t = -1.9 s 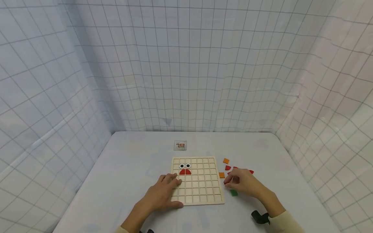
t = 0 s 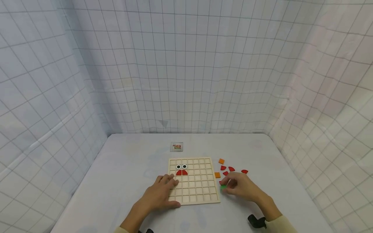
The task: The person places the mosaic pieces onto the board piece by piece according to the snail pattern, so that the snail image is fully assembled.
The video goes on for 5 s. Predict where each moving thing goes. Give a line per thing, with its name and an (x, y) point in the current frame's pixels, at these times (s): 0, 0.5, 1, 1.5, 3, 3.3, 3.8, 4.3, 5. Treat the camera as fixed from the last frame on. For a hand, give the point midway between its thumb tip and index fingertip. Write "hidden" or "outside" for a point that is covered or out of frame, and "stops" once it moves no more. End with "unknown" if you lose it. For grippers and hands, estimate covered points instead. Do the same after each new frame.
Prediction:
green square tile: (223, 188) (212, 183) (200, 180) (190, 180) (185, 178) stops
right hand: (216, 188) (204, 184) (192, 181) (184, 180) (180, 179) (182, 181) (199, 177) (216, 175) (219, 177)

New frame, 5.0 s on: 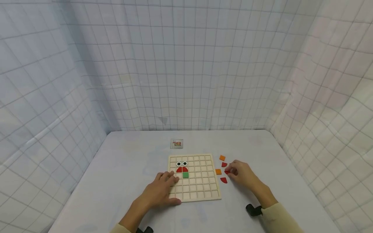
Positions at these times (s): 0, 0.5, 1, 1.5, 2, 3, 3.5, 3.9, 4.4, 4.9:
red quarter-circle tile: (227, 172) (227, 172) (225, 170) (215, 173) (200, 178) (187, 183) stops
right hand: (220, 174) (220, 174) (218, 173) (208, 176) (193, 181) (180, 185) (179, 185) (179, 183) (180, 183) (187, 182)

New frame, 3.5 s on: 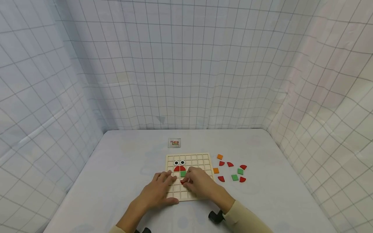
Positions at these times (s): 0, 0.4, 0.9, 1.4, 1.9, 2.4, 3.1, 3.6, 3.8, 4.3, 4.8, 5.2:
green square tile: (235, 177) (235, 177) (235, 177) (235, 177) hidden hidden (234, 178) (232, 178) (232, 178) (230, 176) (224, 175) (214, 176)
right hand: (176, 184) (176, 182) (177, 182) (184, 181) (201, 178) (220, 177) (226, 180) (225, 180) (225, 180) (224, 178) (218, 177) (208, 178)

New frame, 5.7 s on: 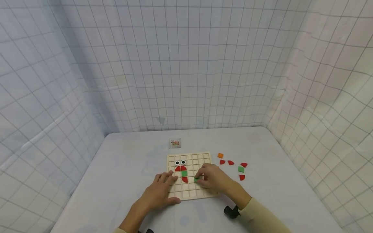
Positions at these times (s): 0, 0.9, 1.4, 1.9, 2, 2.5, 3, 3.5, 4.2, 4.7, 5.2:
green square tile: (241, 170) (241, 170) (241, 170) (241, 169) (241, 169) (241, 168) (238, 170) (237, 169) (226, 166) (209, 174) (200, 179)
right hand: (191, 181) (184, 181) (195, 177) (218, 173) (224, 172) (232, 170) (231, 171) (230, 172) (217, 169) (201, 176) (194, 180)

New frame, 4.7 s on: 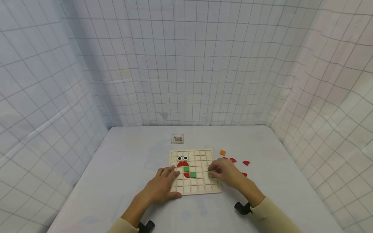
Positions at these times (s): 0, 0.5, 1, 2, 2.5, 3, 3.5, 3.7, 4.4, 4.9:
green square tile: (212, 171) (203, 175) (201, 174) stops
red quarter-circle tile: (224, 159) (224, 159) (224, 159) (224, 159) (224, 159) (224, 159) (223, 158) (222, 158) (221, 158) (213, 164)
right hand: (203, 173) (196, 176) (197, 177) (194, 175) (212, 162) (216, 161) (216, 159) (216, 159) (214, 158) (207, 163)

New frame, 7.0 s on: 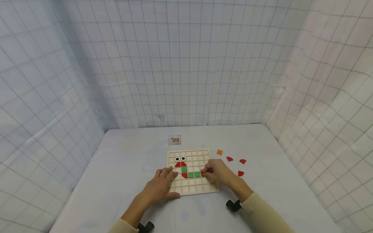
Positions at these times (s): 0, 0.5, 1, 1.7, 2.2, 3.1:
right hand: (197, 174) (199, 177) (210, 164) (222, 160) (222, 160) (220, 157)

